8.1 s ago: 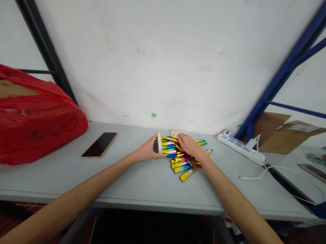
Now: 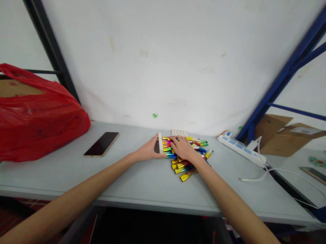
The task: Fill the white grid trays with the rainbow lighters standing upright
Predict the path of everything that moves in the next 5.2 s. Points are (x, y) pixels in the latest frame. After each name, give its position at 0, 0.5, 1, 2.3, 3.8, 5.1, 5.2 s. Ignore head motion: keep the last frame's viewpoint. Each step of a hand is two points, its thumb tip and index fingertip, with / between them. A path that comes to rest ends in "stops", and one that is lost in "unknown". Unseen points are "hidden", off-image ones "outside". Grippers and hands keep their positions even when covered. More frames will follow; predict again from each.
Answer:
right hand: (171, 143)/(169, 138) (169, 140)/(167, 138) (164, 146)/(163, 142) (167, 146)/(166, 141) (159, 157)/(157, 147) (158, 157)/(156, 153) (158, 157)/(156, 153)

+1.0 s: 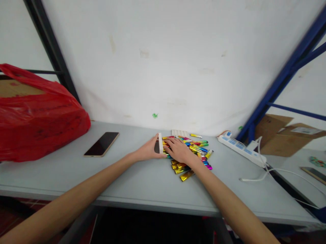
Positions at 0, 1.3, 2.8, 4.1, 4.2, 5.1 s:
white grid tray: hidden (158, 142) (158, 144) (156, 144) (155, 144) (145, 137)
right hand: (165, 146)/(164, 142) (167, 146)/(166, 141) (159, 157)/(157, 147) (158, 157)/(157, 153) stops

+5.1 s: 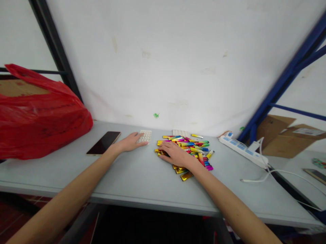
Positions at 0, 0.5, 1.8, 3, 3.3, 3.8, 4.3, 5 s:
white grid tray: (145, 137) (146, 135) (154, 132) stops
white grid tray: (181, 134) (181, 134) (181, 134) (179, 133) (178, 133) (176, 133) (169, 135) (137, 145)
left hand: (148, 143)/(143, 134) (148, 141)/(145, 137) (158, 134)/(159, 134) (171, 134)/(171, 135) (171, 134)/(171, 133) (169, 135)/(169, 137) (165, 138)/(164, 140) (126, 149)/(124, 150)

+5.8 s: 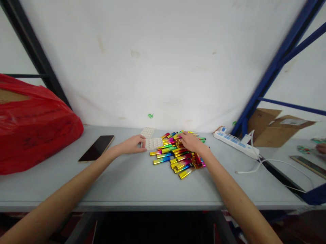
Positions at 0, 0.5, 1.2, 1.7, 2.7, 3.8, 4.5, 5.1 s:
blue and gold lighter: hidden hidden hidden (177, 134) (180, 133) (174, 132) (174, 137) (172, 138)
left hand: (146, 150)/(142, 150) (154, 150)/(152, 144) (154, 150)/(153, 142) (156, 149)/(156, 142) stops
right hand: (181, 139)/(177, 136) (182, 142)/(177, 139) (176, 135)/(175, 136) (182, 138)/(180, 139) (175, 133)/(176, 133) (168, 131)/(172, 137) (169, 136)/(174, 142) (167, 138)/(171, 144)

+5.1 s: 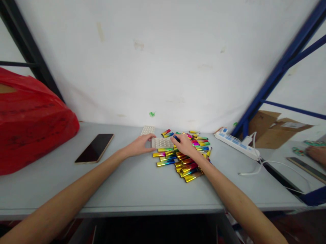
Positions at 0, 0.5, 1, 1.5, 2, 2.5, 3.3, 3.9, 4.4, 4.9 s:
blue and gold lighter: (176, 138) (171, 138) (160, 134) (157, 134) (153, 135) stops
red and gold lighter: (166, 132) (166, 132) (166, 132) (166, 132) (166, 132) (166, 132) (170, 124) (176, 134) (175, 137) (175, 139)
left hand: (157, 150)/(156, 139) (157, 150)/(156, 136) (156, 151)/(155, 135) (155, 150)/(153, 132) (155, 151)/(153, 134) (156, 151)/(154, 142) stops
right hand: (170, 138)/(175, 144) (167, 138)/(168, 141) (155, 133)/(162, 137) (154, 134)/(158, 135) (151, 136)/(157, 137) (166, 131)/(165, 131) (170, 124)/(168, 126) (173, 128)/(173, 134) unknown

